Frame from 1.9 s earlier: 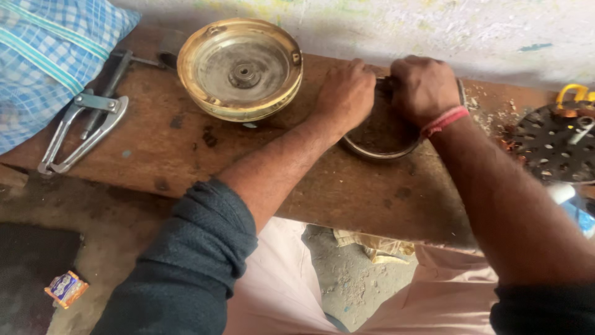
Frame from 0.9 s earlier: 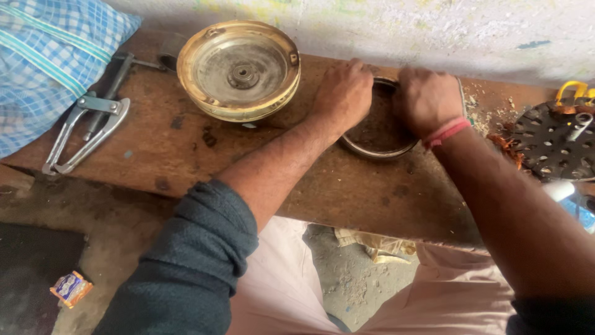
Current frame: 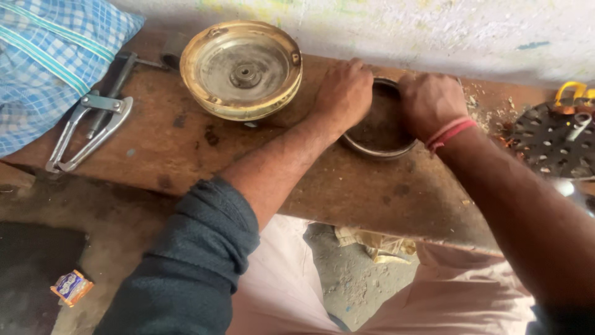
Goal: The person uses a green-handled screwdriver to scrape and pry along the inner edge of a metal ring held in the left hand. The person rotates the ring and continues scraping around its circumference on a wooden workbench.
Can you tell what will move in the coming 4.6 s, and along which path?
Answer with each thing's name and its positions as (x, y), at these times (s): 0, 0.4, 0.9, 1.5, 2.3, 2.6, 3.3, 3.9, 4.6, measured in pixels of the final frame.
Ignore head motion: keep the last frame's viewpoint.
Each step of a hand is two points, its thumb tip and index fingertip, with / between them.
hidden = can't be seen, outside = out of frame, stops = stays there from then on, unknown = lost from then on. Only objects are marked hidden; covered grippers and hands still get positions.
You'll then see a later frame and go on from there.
right hand: (408, 94)/(415, 97) (398, 96)/(403, 94) (385, 90)/(393, 84) (403, 102)/(403, 87) (394, 90)/(405, 91) (404, 96)/(411, 92) (408, 91)/(414, 93) (395, 94)/(403, 92) (381, 79)/(374, 67)

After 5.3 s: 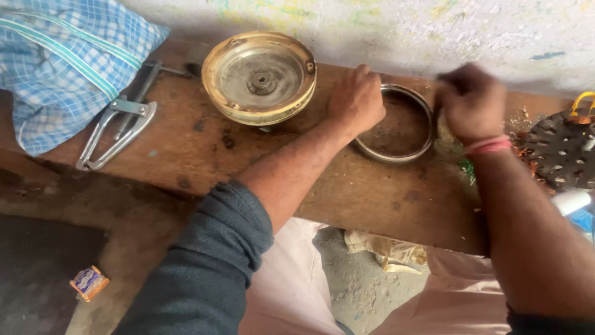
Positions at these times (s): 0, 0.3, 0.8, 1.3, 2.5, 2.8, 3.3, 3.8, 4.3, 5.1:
small dark piece of sandpaper: (452, 80) (474, 73) (434, 90) (424, 104) hidden hidden hidden hidden hidden hidden
left hand: (369, 100)/(367, 94) (372, 96)/(361, 93) (372, 110)/(363, 83) (379, 107)/(369, 75) (364, 100)/(369, 86) (364, 105)/(367, 89) stops
right hand: (437, 85)/(437, 81) (470, 78)/(470, 75) (437, 97)/(434, 94) (423, 103)/(425, 103) (398, 102)/(402, 98) (415, 98)/(417, 101) (414, 105)/(421, 107) (417, 111)/(424, 106) (416, 109)/(422, 108) (386, 97)/(391, 89)

